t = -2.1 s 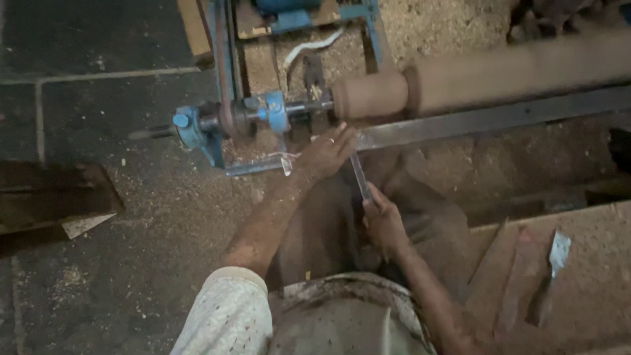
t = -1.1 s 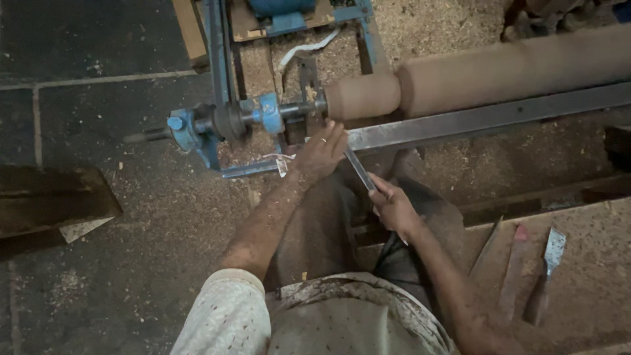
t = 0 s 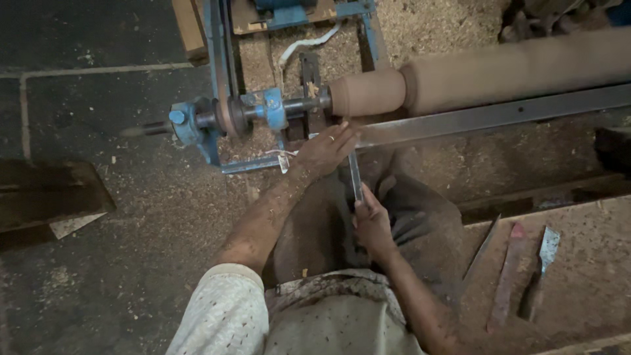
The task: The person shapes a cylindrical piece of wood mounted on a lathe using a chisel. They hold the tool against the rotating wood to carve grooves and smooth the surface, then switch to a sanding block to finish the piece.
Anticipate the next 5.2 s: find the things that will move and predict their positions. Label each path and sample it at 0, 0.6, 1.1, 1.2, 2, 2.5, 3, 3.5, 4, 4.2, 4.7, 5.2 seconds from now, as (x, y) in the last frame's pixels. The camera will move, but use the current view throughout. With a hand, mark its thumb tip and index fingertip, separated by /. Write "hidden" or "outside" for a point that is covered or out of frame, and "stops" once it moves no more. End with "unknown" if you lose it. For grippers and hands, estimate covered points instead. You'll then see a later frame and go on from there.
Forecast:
long flat steel turning chisel: (357, 182) (359, 182) (360, 182) (360, 182) (351, 182) (361, 180) (358, 181) (377, 185) (395, 199) (369, 181) (363, 183) (363, 187)
left hand: (345, 151)/(355, 134) (345, 149)/(352, 133) (345, 149)/(349, 135) (344, 149)/(349, 134) (338, 151)/(346, 135) (341, 150)/(344, 132) (341, 150)/(346, 133) (311, 163)/(315, 142) (376, 193)/(371, 183) (373, 194)/(360, 204) (347, 156)/(357, 141) (349, 155)/(358, 139)
right hand: (356, 201)/(356, 181) (359, 200)/(358, 180) (362, 201)/(359, 180) (363, 200)/(360, 180) (370, 203)/(354, 184) (365, 195)/(360, 177) (361, 197)/(358, 180) (383, 213)/(386, 194) (415, 210)/(429, 199) (374, 217)/(371, 221) (368, 205)/(367, 189) (367, 206)/(364, 187)

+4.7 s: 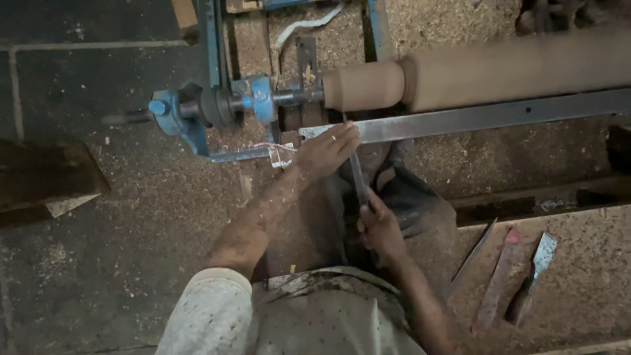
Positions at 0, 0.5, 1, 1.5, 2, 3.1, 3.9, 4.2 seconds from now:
long flat steel turning chisel: (359, 182) (359, 187) (357, 186) (355, 184) (358, 185) (369, 186) (373, 186) (363, 187)
right hand: (363, 207)/(364, 188) (362, 207)/(361, 186) (357, 210)/(359, 183) (363, 204)/(358, 183) (361, 208)/(360, 184) (372, 206)/(370, 184) (383, 203)/(375, 179) (365, 206)/(363, 185)

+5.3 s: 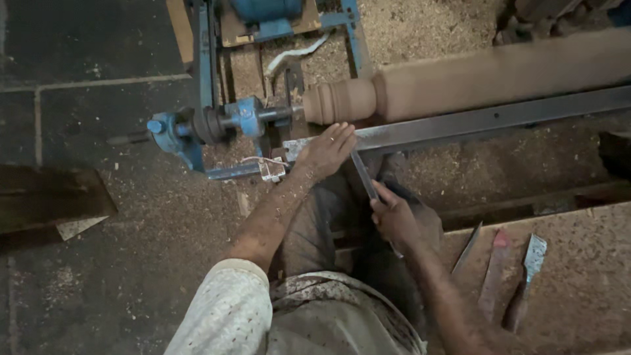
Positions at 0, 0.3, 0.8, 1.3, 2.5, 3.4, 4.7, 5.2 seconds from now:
long flat steel turning chisel: (369, 185) (351, 189) (370, 183) (347, 186) (390, 199) (359, 188) (364, 178) (366, 177)
left hand: (344, 152)/(352, 135) (342, 151)/(353, 135) (343, 151)/(351, 135) (338, 149)/(349, 131) (372, 211)/(373, 212) (349, 155)/(356, 143) (346, 153)/(352, 137) (345, 155)/(349, 138)
right hand: (372, 203)/(369, 185) (348, 206)/(353, 186) (380, 203)/(376, 187) (346, 204)/(349, 185) (390, 231)/(415, 210) (361, 207)/(361, 191) (369, 197)/(363, 181) (371, 193)/(364, 178)

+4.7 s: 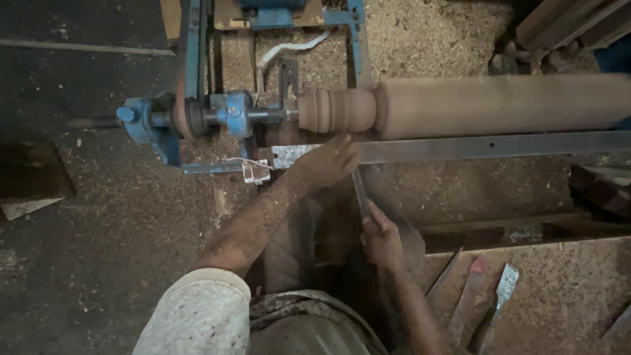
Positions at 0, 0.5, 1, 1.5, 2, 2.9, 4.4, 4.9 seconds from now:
long flat steel turning chisel: (362, 197) (364, 197) (366, 198) (368, 197) (377, 190) (356, 200) stops
left hand: (346, 168)/(356, 152) (345, 168)/(352, 151) (345, 169)/(355, 151) (345, 167)/(354, 148) (347, 166)/(353, 145) (334, 169)/(347, 153) stops
right hand: (364, 219)/(360, 201) (367, 217)/(361, 198) (368, 216)/(366, 200) (374, 215)/(373, 198) (385, 202)/(380, 187) (361, 221)/(356, 204) (357, 217)/(352, 201) (355, 218)/(349, 203)

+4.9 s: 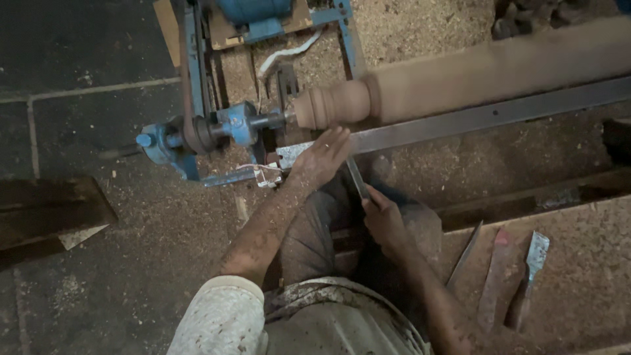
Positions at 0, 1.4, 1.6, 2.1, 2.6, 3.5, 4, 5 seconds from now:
long flat steel turning chisel: (361, 187) (356, 188) (358, 188) (363, 183) (366, 180) (374, 174) (356, 183) (364, 175)
right hand: (364, 199)/(356, 187) (357, 202)/(356, 189) (358, 202)/(355, 188) (366, 197)/(360, 182) (367, 190)/(362, 176) (382, 182)/(373, 169) (357, 199)/(353, 186) (377, 197)/(378, 180)

